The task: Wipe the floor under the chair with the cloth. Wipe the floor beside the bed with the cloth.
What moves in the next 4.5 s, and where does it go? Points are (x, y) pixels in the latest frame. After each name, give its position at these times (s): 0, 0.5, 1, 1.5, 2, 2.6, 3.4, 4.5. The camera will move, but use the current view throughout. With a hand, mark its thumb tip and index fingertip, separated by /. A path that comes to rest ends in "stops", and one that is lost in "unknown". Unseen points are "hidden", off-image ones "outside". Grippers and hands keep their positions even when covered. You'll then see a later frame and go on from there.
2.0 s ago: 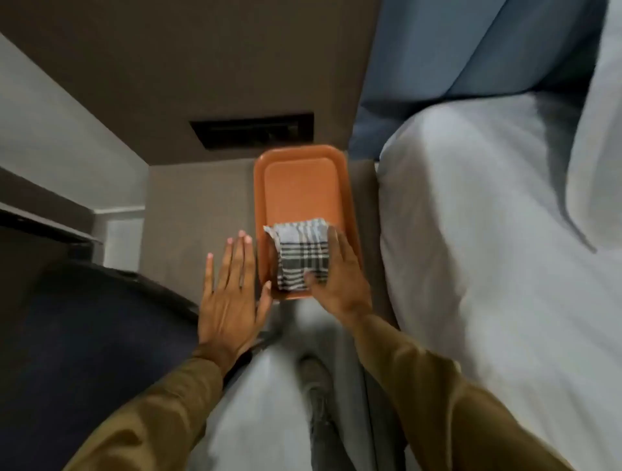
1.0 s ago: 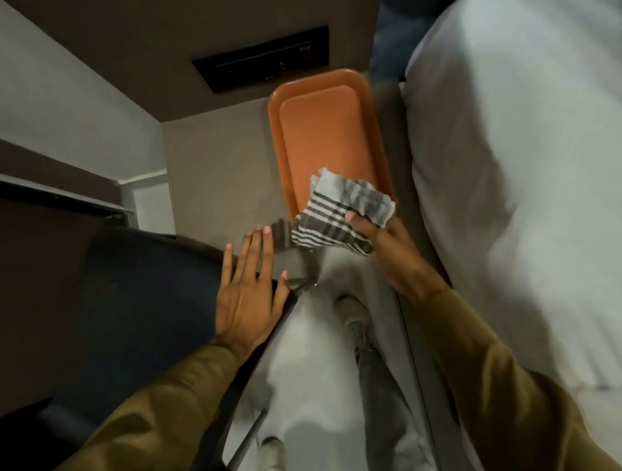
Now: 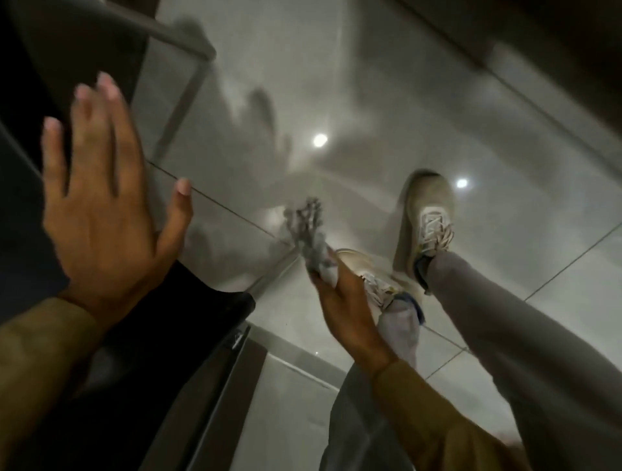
black and white checked cloth: (310, 236) (276, 251) (275, 252) (266, 257) (260, 260) (268, 257) (241, 276) (264, 65)
left hand: (176, 172)/(105, 90) (168, 178)/(96, 105) (174, 183)/(102, 108) (164, 180)/(84, 110) (170, 187)/(97, 113) (168, 187)/(92, 111) (162, 180)/(81, 104) outside
right hand: (308, 267)/(314, 241) (275, 249)/(282, 237) (269, 250)/(278, 236) (261, 259)/(272, 242) (259, 263)/(266, 245) (261, 259)/(267, 237) (241, 283)/(248, 256) (291, 52)/(275, 47)

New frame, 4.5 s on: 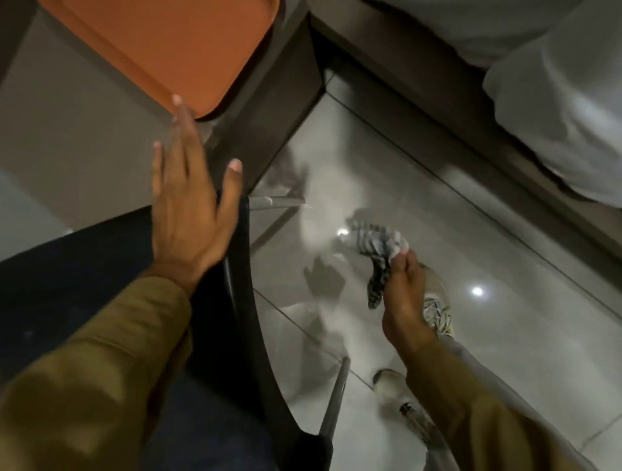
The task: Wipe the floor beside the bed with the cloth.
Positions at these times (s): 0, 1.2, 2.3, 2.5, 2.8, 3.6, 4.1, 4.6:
black and white checked cloth: (378, 253) (263, 181) (242, 173) (276, 188) (269, 184) (261, 186) (249, 221) (274, 192)
left hand: (229, 160)/(172, 105) (217, 152)/(197, 119) (221, 157)/(197, 118) (218, 161)/(189, 117) (220, 150)/(186, 110) (208, 149)/(190, 117) (204, 148)/(189, 118) (208, 139)/(192, 118)
right hand: (402, 251)/(388, 243) (270, 183)/(279, 175) (256, 184)/(258, 170) (283, 189)/(285, 182) (268, 186)/(269, 176) (268, 183)/(267, 183) (243, 242)/(236, 229) (278, 188)/(274, 198)

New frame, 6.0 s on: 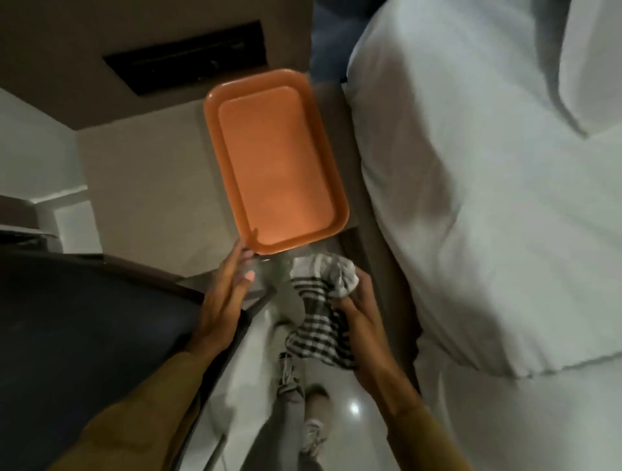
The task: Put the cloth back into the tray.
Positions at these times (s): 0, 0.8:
black and white checked cloth: (322, 309) (285, 206)
left hand: (250, 271)/(247, 236) (260, 232)/(257, 193)
right hand: (338, 295)/(331, 268) (310, 194)/(313, 166)

